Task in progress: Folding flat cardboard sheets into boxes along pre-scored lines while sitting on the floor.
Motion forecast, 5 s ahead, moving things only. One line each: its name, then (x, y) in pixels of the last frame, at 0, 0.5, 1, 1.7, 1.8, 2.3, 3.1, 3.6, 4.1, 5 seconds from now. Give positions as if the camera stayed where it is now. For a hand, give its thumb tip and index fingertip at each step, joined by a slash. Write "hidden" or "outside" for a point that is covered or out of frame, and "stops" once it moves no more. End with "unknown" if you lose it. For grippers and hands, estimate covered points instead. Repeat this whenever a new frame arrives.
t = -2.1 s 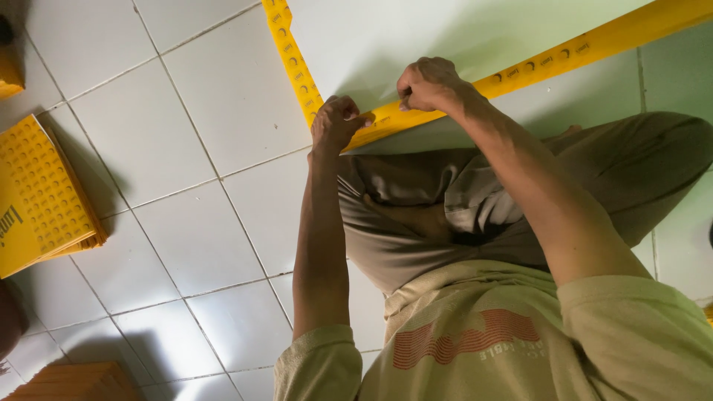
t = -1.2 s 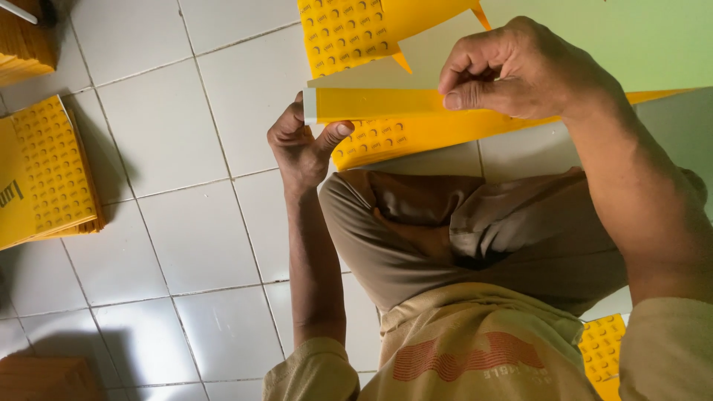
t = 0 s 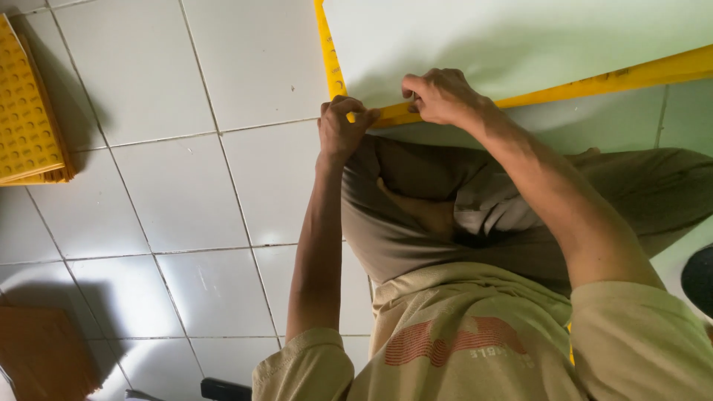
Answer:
yellow and white cardboard box sheet: (524, 33) (525, 38) (514, 48) (487, 40) (485, 41) (464, 37) outside (482, 1) outside outside
left hand: (377, 116)/(363, 115) (388, 120)/(365, 110) (384, 117)/(361, 108) (386, 115)/(365, 105) (389, 115)/(366, 106) (383, 114)/(363, 106) (399, 103)/(359, 80) (400, 89)/(339, 89) (434, 86)/(373, 86) (434, 81)/(365, 82)
right hand: (420, 101)/(411, 94) (410, 100)/(419, 94) (413, 104)/(426, 90) (397, 130)/(395, 108) (414, 129)/(412, 106) (517, 112)/(550, 36) (430, 134)/(425, 76) (566, 108)/(612, 23) (455, 147)/(448, 84) (497, 136)/(526, 58)

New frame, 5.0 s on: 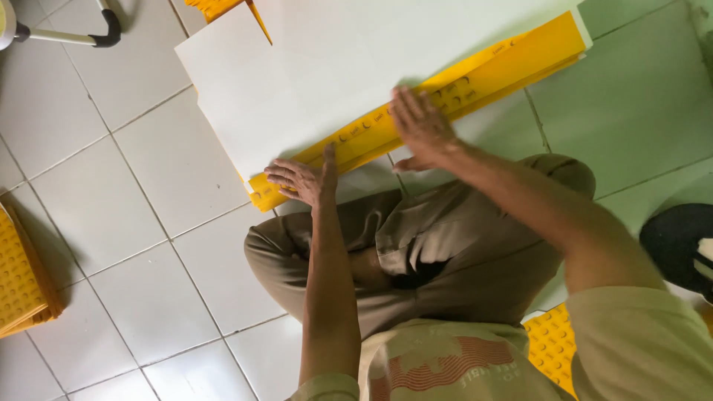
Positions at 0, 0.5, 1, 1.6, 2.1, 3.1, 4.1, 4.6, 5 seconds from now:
yellow and white cardboard box sheet: (356, 56) (356, 58) (362, 54) (365, 47) (371, 49) (362, 50) (372, 42) (353, 57) (353, 61)
left hand: (328, 144)/(275, 161) (314, 150)/(270, 169) (312, 154)/(276, 170) (376, 112)/(321, 144) (375, 117)/(319, 147) (373, 116)/(316, 144) (369, 152)/(351, 118) (295, 160)/(259, 160) (277, 166)/(235, 176)
right hand: (398, 172)/(392, 105) (424, 150)/(411, 98) (498, 76)/(523, 18) (407, 153)/(397, 100) (519, 79)/(560, 14) (528, 76)/(559, 26) (395, 146)/(377, 106) (390, 152)/(380, 109) (340, 171)/(339, 129)

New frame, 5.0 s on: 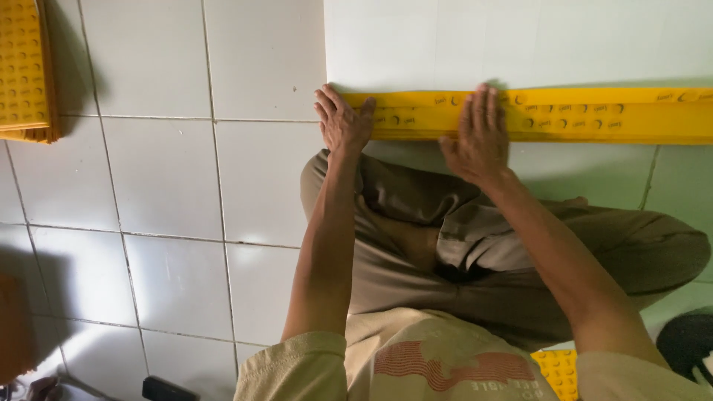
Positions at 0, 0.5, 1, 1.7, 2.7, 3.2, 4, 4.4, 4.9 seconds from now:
yellow and white cardboard box sheet: (524, 33) (540, 46) (546, 39) (546, 44) (561, 29) (570, 32) (545, 19) (522, 27) (517, 25)
left hand: (373, 100)/(325, 88) (352, 105)/(335, 97) (339, 111)/(333, 109) (337, 118)/(333, 120) (587, 157)/(592, 117) (640, 159)/(668, 113) (536, 110)/(545, 100) (543, 114)/(547, 100) (557, 109)/(563, 93)
right hand: (442, 136)/(467, 94) (399, 150)/(414, 100) (600, 146)/(636, 96) outside outside outside (616, 112)/(607, 121) (560, 123)/(557, 119) (599, 78)/(641, 41)

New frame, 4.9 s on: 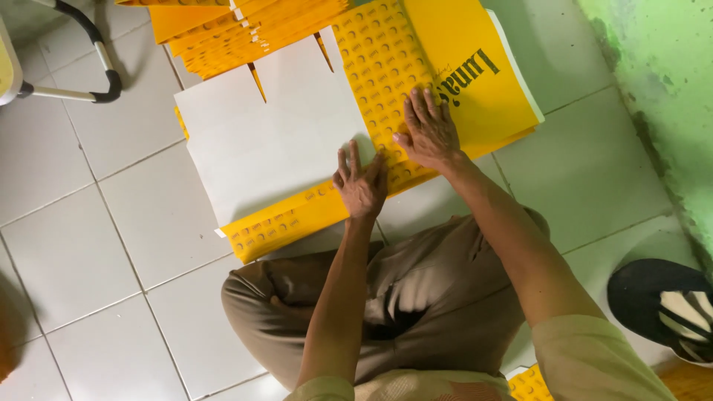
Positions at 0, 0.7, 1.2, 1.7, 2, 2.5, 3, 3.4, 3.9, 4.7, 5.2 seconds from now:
yellow and white cardboard box sheet: (317, 128) (314, 125) (315, 139) (317, 138) (317, 135) (320, 125) (319, 131) (322, 123) (321, 133) (348, 123) (351, 112)
left hand: (385, 166)/(383, 153) (390, 156)/(386, 133) (393, 165)/(383, 142) (392, 169)/(386, 142) (392, 169)/(385, 143) (390, 168)/(386, 142) (377, 170)/(363, 147) (316, 196)/(314, 201) (302, 204)/(305, 211) (313, 210)/(315, 182) (330, 202)/(324, 177)
right hand: (395, 134)/(407, 100) (384, 73)/(401, 34) (412, 178)/(440, 134) (405, 183)/(428, 153) (400, 151)/(434, 125) (376, 68)/(393, 31) (389, 146)/(408, 115) (382, 164)/(402, 124) (368, 173)/(376, 140) (376, 179)/(374, 138) (377, 196)/(362, 159)

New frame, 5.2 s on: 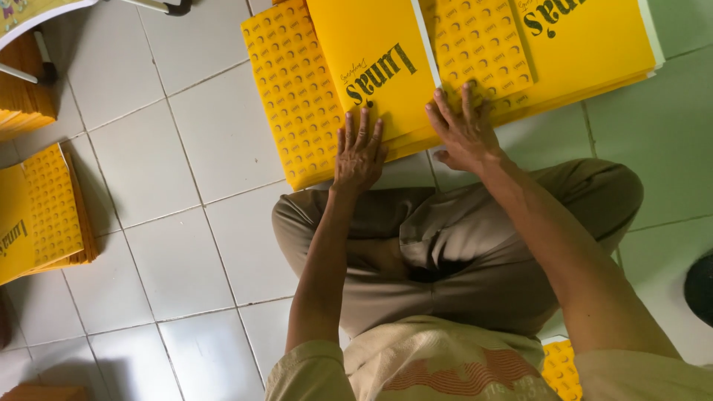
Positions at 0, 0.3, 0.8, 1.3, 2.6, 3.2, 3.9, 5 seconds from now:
yellow and white cardboard box sheet: (423, 45) (422, 43) (418, 44) (422, 43) (426, 47) (424, 42) (430, 41) (420, 23)
left hand: (383, 147)/(381, 119) (385, 138)/(368, 111) (374, 89)/(349, 71) (358, 71)/(334, 41) (368, 142)/(370, 114) (376, 139)/(369, 111) (403, 127)/(375, 108) (451, 101)/(384, 96)
right hand: (435, 148)/(426, 102) (427, 164)/(425, 109) (407, 153)/(411, 106) (409, 149)/(412, 98) (422, 153)/(442, 108) (495, 106)/(470, 95) (417, 139)/(434, 84) (462, 78)/(482, 38)

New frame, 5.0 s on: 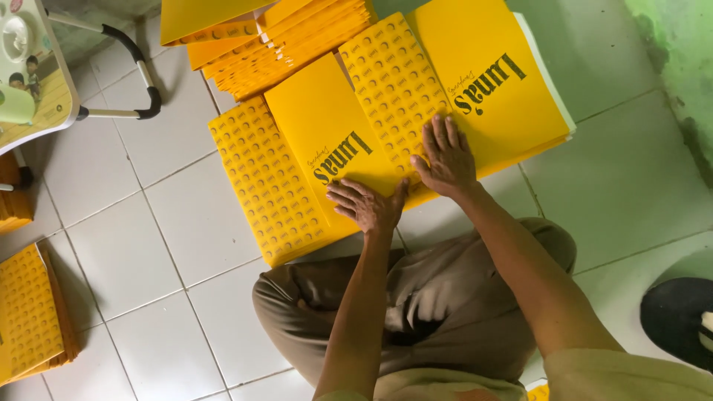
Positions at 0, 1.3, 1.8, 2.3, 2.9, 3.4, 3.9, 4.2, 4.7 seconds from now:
yellow and white cardboard box sheet: (365, 120) (362, 179) (277, 312) outside outside outside outside outside outside
left hand: (406, 180)/(344, 179) (364, 244)/(339, 231) (354, 279)/(358, 267) (221, 71)/(201, 59) (222, 29)/(194, 22) (240, 40)/(199, 18) (268, 206)/(234, 202) (230, 103)/(196, 86) (270, 51)/(226, 5)
right hand: (413, 159)/(424, 124) (411, 205)/(397, 191) (386, 283)/(402, 294) (353, 1)/(364, 8) outside outside (365, 34)/outside (313, 8)/outside (341, 18)/outside

